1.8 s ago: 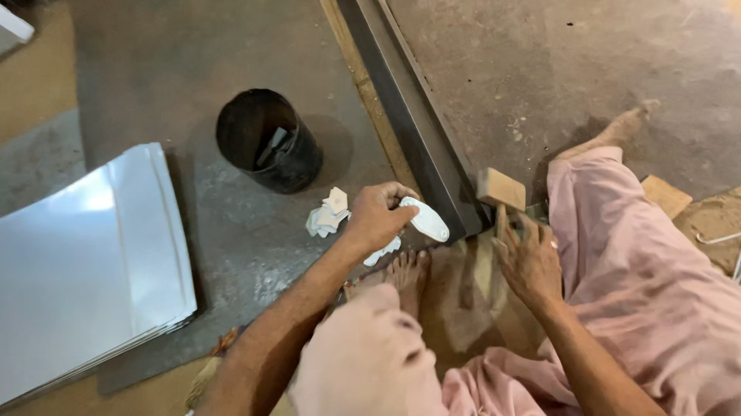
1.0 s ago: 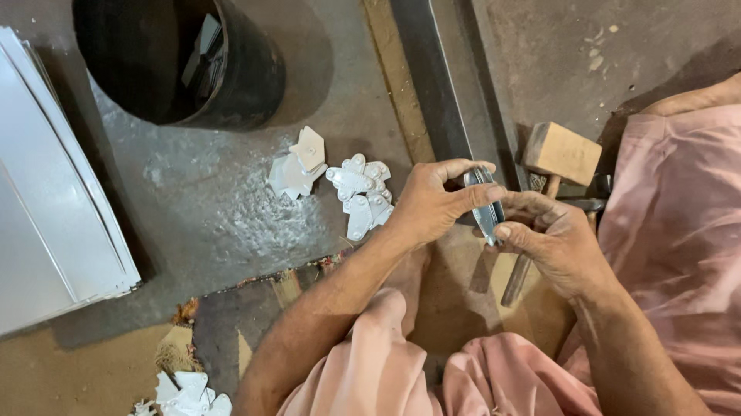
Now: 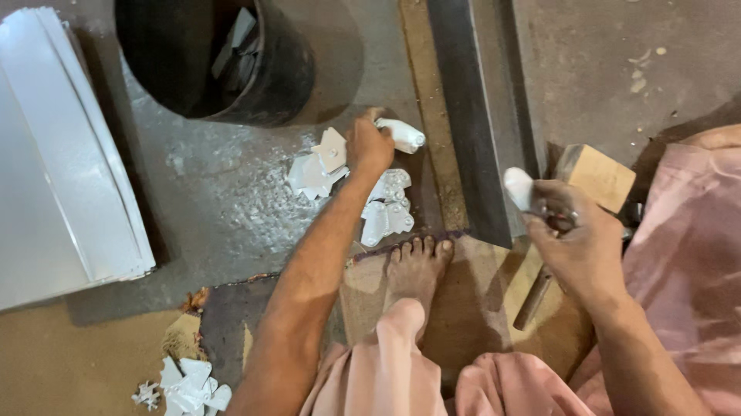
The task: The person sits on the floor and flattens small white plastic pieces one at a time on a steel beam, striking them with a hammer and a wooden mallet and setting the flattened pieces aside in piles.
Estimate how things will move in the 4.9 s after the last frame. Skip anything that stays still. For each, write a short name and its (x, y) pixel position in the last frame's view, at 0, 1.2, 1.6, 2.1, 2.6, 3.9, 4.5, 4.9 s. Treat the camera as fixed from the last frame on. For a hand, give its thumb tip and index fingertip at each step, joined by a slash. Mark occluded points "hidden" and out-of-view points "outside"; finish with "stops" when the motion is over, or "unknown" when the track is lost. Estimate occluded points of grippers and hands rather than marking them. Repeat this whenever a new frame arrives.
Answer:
wooden mallet: (591, 188) (591, 188) (584, 194) (588, 190) (629, 174) (622, 155) (659, 155) (632, 207)
stack of white oval plates: (523, 192) (492, 160) (499, 156) (499, 154) (499, 154) (483, 160) (364, 181) (247, 199)
left hand: (386, 123)/(378, 101) (474, 163)/(483, 154) (477, 159)/(487, 149) (480, 157)/(491, 146) (481, 157)/(491, 149) (477, 158)/(482, 151) (368, 188)/(366, 172) (300, 185)/(293, 166)
right hand: (530, 219)/(540, 185) (565, 232)/(611, 226) (556, 264)/(557, 260) (592, 283)/(606, 283) (587, 259)/(607, 254) (580, 226)/(566, 248) (622, 247)/(610, 262) (605, 213)/(603, 210)

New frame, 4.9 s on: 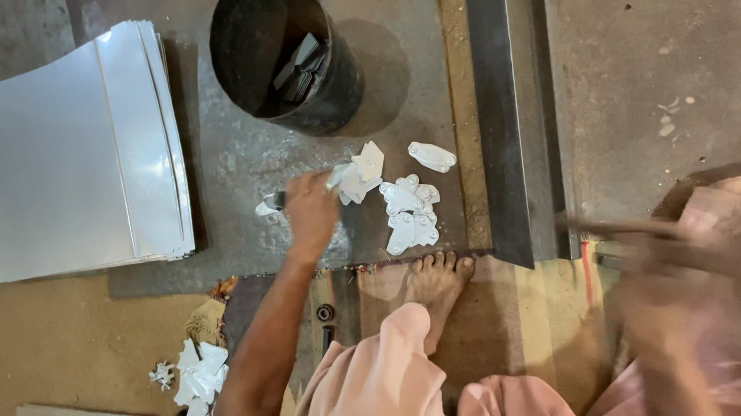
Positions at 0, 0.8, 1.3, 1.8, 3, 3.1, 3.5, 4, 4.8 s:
wooden mallet: (654, 243) (631, 235) (635, 242) (643, 238) (623, 160) outside (718, 194) (707, 153) (583, 219)
stack of white oval plates: (432, 156) (440, 175) (512, 236) (526, 178) (524, 181) (525, 181) (522, 183) (514, 184) (298, 190)
left hand: (333, 192)/(329, 174) (429, 182)/(427, 172) (486, 228)/(498, 226) (503, 181)/(512, 173) (505, 179)/(514, 175) (507, 180)/(514, 177) (505, 183)/(509, 181) (504, 182)/(505, 181) (309, 197)/(305, 179)
right hand: (627, 248)/(626, 246) (567, 264)/(588, 238) (533, 261)/(543, 223) (575, 285)/(574, 287) (611, 276)/(625, 278) (629, 282)/(638, 274) (634, 272)/(611, 291) (642, 275)/(644, 279) (569, 284)/(569, 316)

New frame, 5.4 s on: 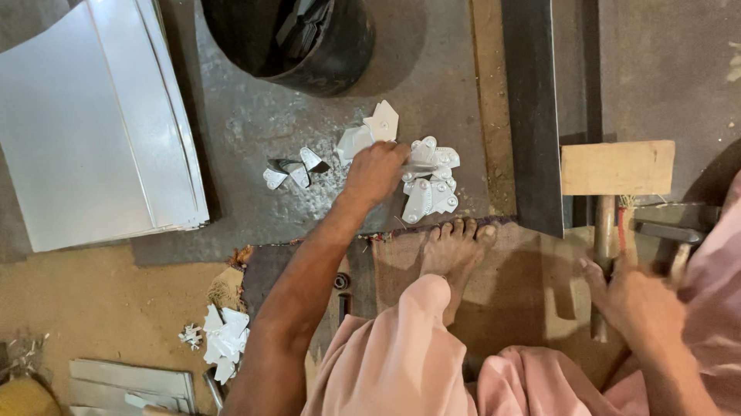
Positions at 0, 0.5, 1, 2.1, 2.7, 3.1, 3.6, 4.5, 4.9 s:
wooden mallet: (614, 185) (614, 178) (614, 178) (614, 178) (614, 178) (614, 178) (614, 178) (675, 174) outside
stack of white oval plates: (408, 159) (513, 218) (522, 230) (519, 238) (548, 205) (537, 205) (548, 176) (554, 129) (554, 129)
stack of white oval plates: hidden hidden hidden hidden (487, 174) (454, 130) (444, 124) stops
left hand: (404, 171)/(405, 156) (515, 222)/(518, 205) (521, 230)/(523, 217) (515, 231)/(523, 221) (478, 169)/(484, 149) (449, 116)/(442, 83) (519, 180)/(531, 174) (529, 134)/(539, 121) (530, 135)/(539, 122)
right hand: (587, 269)/(622, 279) (512, 252)/(529, 223) (525, 261)/(523, 239) (524, 266)/(522, 243) (549, 235)/(563, 215) (554, 234)/(558, 205) (569, 228)/(600, 191) (638, 280)/(654, 280) (662, 252)/(676, 249)

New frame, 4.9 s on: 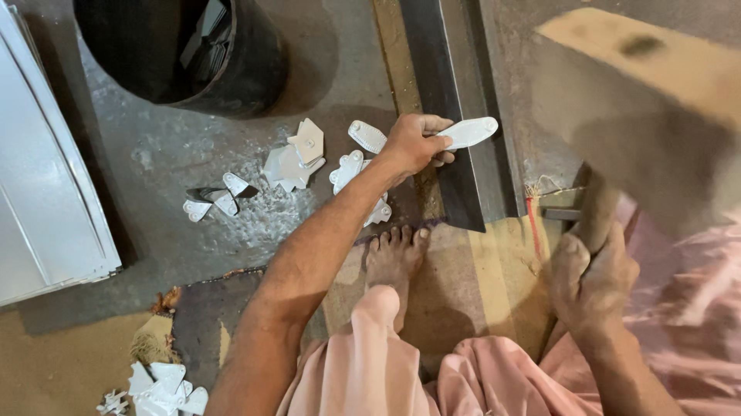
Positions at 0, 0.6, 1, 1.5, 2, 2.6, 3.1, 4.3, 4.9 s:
wooden mallet: (637, 133) (648, 96) (633, 133) (551, 113) (523, 171) (531, 167) (514, 164) (574, 160) (532, 112)
stack of white oval plates: (467, 133) (461, 134) (457, 136) (454, 146) (240, 182) (224, 198) stops
stack of white oval plates: (368, 136) (368, 136) (368, 136) (368, 136) (368, 136) (374, 141) (465, 206) (469, 136) (465, 137)
left hand: (449, 140)/(454, 128) (443, 139)/(446, 130) (445, 141)/(448, 131) (453, 149)/(453, 140) (266, 184)/(259, 161) (364, 130)/(369, 125) (453, 212)/(458, 200) (448, 140)/(452, 123) (448, 141)/(453, 128)
right hand: (567, 230)/(577, 226) (580, 213)/(560, 231) (565, 201)/(541, 230) (553, 223)/(553, 225) (511, 238)/(509, 265) (519, 237)/(520, 267) (481, 229)/(487, 188) (558, 263)/(567, 267) (547, 233)/(554, 230)

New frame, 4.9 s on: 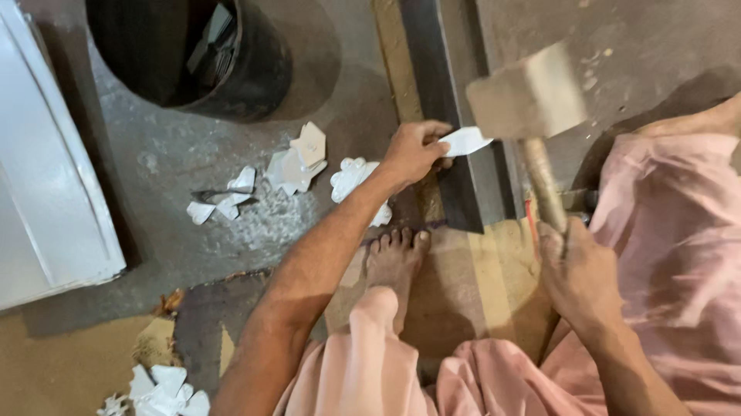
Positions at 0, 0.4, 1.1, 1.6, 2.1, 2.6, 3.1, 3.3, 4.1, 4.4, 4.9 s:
wooden mallet: (530, 116) (641, 97) (616, 171) (524, 170) (519, 167) (521, 168) (512, 157) stops
stack of white oval plates: (464, 141) (463, 142) (455, 145) (242, 184) (220, 184) stops
stack of white oval plates: hidden hidden hidden hidden hidden (346, 187) (411, 211) (439, 212) (453, 237) (454, 239) (458, 240)
left hand: (448, 144)/(453, 132) (447, 142)/(450, 133) (452, 144)/(456, 137) (235, 185)/(236, 176) (356, 191)/(345, 171) (356, 189)/(343, 171) (399, 204)/(400, 184) (440, 217)/(438, 199) (449, 224)/(450, 212) stops
right hand: (547, 235)/(553, 233) (574, 219)/(552, 246) (569, 229)/(579, 231) (518, 242)/(519, 272) (514, 241)/(517, 272) (512, 245)/(523, 253) (479, 249)/(480, 219) (450, 244)/(457, 217) (465, 263)/(461, 246) stops

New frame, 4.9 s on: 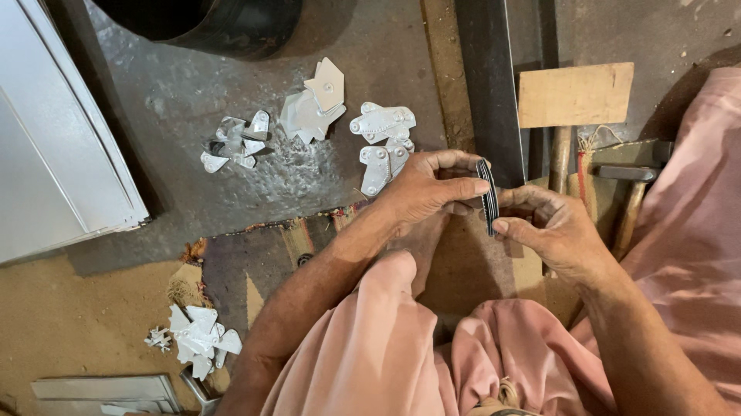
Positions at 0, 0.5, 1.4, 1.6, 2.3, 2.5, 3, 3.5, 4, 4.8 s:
wooden mallet: (572, 112) (572, 112) (572, 112) (572, 112) (572, 112) (572, 112) (641, 118) (607, 124) (630, 33) (575, 93)
stack of white oval plates: (489, 198) (488, 198) (507, 173) (474, 183) (490, 176) (496, 99) (509, 79) (503, 80) (507, 82) (486, 92)
stack of white oval plates: hidden hidden (345, 173) (319, 181) stops
left hand: (482, 186)/(484, 168) (480, 184)/(485, 169) (336, 172)/(337, 150) (318, 175)/(301, 148) (464, 172)/(477, 161) (472, 106)/(483, 98) (483, 86)/(494, 71) (485, 84)/(496, 71) (485, 86)/(495, 75) (480, 68)/(475, 72)
right hand: (498, 225)/(494, 205) (499, 224)/(496, 205) (519, 206)/(518, 183) (502, 220)/(496, 182) (518, 201)/(531, 159) (549, 183)/(584, 170) (589, 235)/(601, 244) (576, 216)/(601, 221) (594, 200)/(606, 194) (558, 209)/(579, 214)

